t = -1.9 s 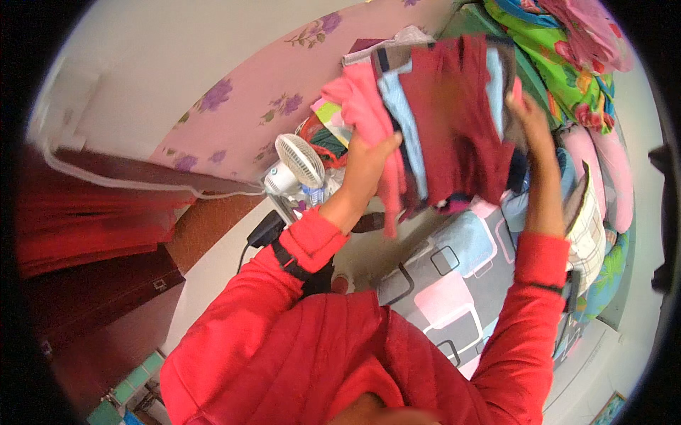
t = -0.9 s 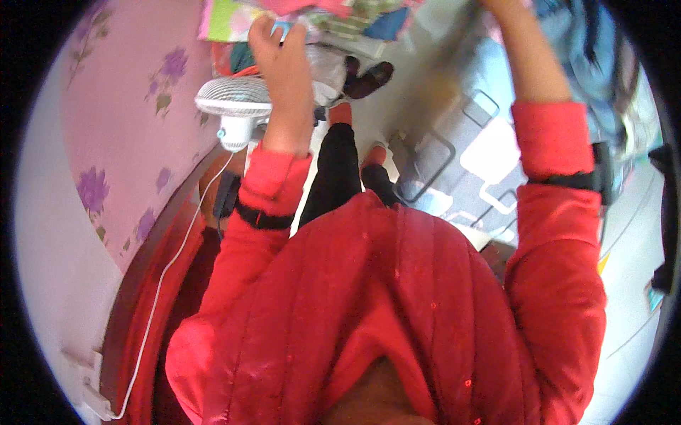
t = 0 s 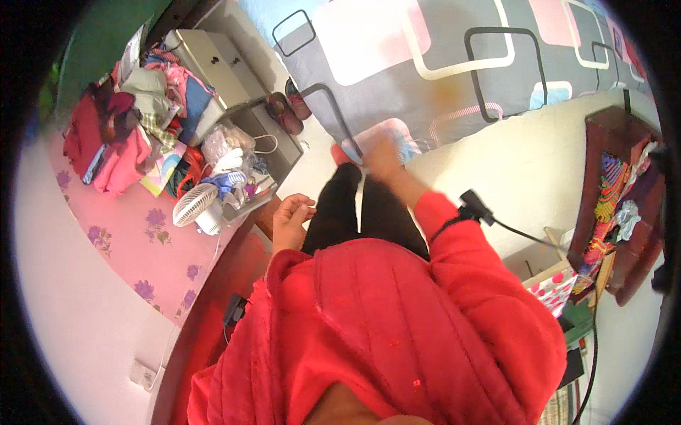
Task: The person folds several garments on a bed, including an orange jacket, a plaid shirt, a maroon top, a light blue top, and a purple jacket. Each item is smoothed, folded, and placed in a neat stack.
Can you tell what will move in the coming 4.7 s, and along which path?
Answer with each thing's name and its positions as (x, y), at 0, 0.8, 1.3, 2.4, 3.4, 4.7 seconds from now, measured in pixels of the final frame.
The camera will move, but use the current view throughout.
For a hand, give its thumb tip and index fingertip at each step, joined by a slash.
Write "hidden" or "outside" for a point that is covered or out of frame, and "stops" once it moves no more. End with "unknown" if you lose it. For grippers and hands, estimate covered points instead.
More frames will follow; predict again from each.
right hand: (374, 153)/(377, 149) (414, 205)/(411, 193) (522, 221)/(519, 215) (611, 205)/(609, 200) (645, 174)/(645, 174) unknown

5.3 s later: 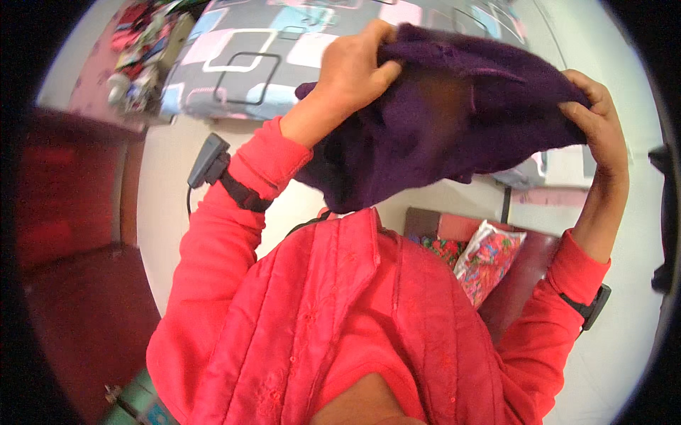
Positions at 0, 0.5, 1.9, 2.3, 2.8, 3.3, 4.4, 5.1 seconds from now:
purple buttoned jacket: (436, 112) (372, 166) (213, 193) (166, 292) (259, 253) (242, 197) (268, 178) (223, 78)
left hand: (398, 72)/(391, 41) (324, 164)/(326, 131) (201, 275)/(196, 268) (90, 316)/(86, 303) (212, 286)/(212, 278) (245, 290)/(241, 267) (298, 195)/(288, 172) (147, 118)/(138, 107)
right hand: (564, 107)/(549, 80) (431, 111)/(393, 102) (286, 177)/(277, 172) (178, 125)/(165, 129) (298, 171)/(286, 170) (293, 7)/outside unknown

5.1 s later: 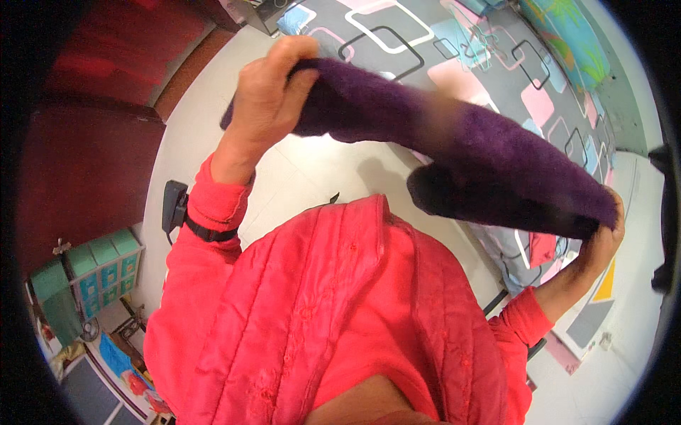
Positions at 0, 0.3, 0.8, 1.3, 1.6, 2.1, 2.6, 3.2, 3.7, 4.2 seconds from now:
purple buttoned jacket: (447, 133) (422, 54) (398, 6) (369, 17) (367, 24) (370, 18) (381, 30) (371, 28) (364, 19) (362, 29)
left hand: (312, 69)/(314, 49) outside outside (318, 31)/(314, 19) (314, 50)/(308, 36) (328, 44)/(316, 34) (335, 58)/(334, 43) (310, 42)/(308, 39) (329, 52)/(317, 47) (285, 53)/(285, 56)
right hand: (603, 202)/(605, 188) (614, 133)/(610, 119) outside (408, 6)/(409, 9) (384, 14)/(388, 18) outside (396, 29)/(404, 32) (388, 26)/(393, 31) (373, 13)/(371, 14) (363, 49)/(367, 52)

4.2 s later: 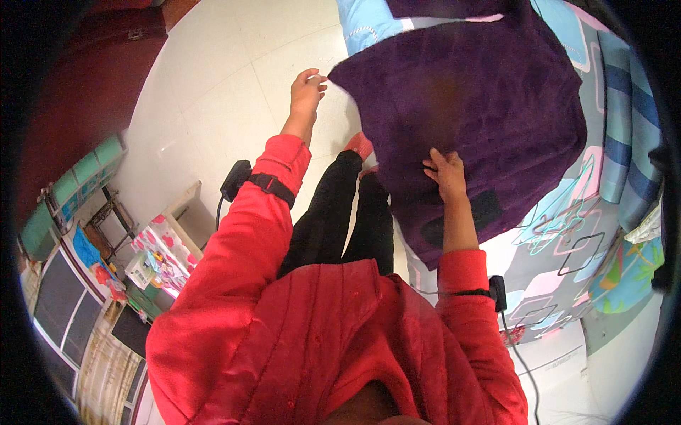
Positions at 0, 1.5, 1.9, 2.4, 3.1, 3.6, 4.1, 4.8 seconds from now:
purple buttoned jacket: (463, 117) (488, 131) (466, 124) (469, 112) (473, 117) (470, 110) (463, 125) (484, 113)
left hand: (320, 75)/(320, 72) (444, 179)/(437, 153) (429, 156)/(426, 149) (423, 154)/(411, 129) (414, 147)/(411, 140) (410, 151)/(408, 140) (412, 158)/(410, 155) (439, 162)/(456, 145)
right hand: (435, 151)/(438, 154) (414, 210)/(421, 206) (450, 172)/(470, 173) (515, 263)/(524, 263) (454, 173)/(456, 167) (552, 135)/(567, 145) (551, 129)/(568, 121) (516, 221)/(508, 211)

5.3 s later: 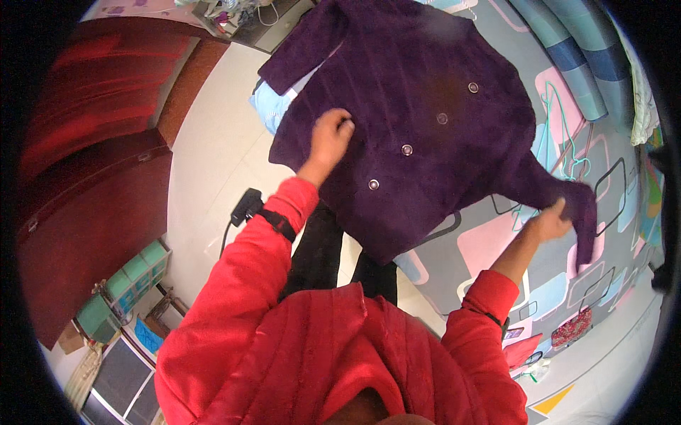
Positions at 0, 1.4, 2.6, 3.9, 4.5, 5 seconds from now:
purple buttoned jacket: (410, 122) (407, 110) (397, 132) (369, 136) (372, 142) (375, 140)
left hand: (350, 125)/(348, 117) (372, 13)/(368, 4) (312, 89)/(326, 86) (305, 117)/(303, 107) (293, 119)/(291, 111) (291, 118)/(290, 112)
right hand: (559, 195)/(561, 201) (439, 152)/(449, 132) (472, 217)/(473, 203) (429, 184)/(439, 177) (385, 172)/(390, 168) (316, 218)/(309, 210)

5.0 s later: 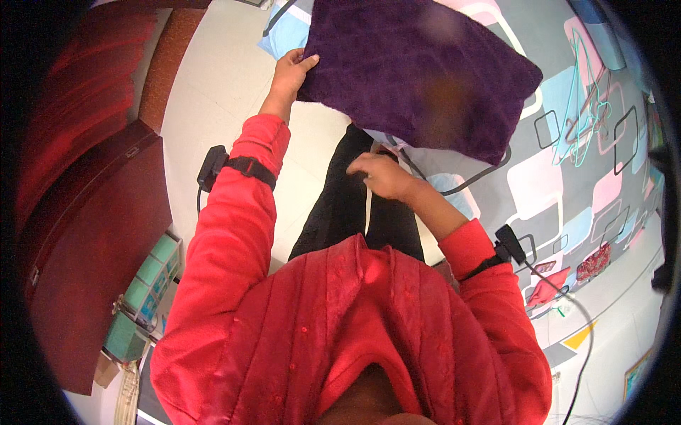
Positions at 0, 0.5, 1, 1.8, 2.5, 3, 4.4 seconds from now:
purple buttoned jacket: (420, 74) (423, 72) (422, 74) (427, 66) (471, 74) hidden hidden
left hand: (318, 56)/(311, 51) (326, 59)/(314, 54) (326, 58)/(316, 55) (351, 62)/(339, 41) (462, 162)/(468, 84) unknown
right hand: (367, 166)/(358, 158) (376, 142)/(373, 140) (411, 87)/(419, 82) (505, 107)/(522, 110) (495, 113)/(493, 81) unknown

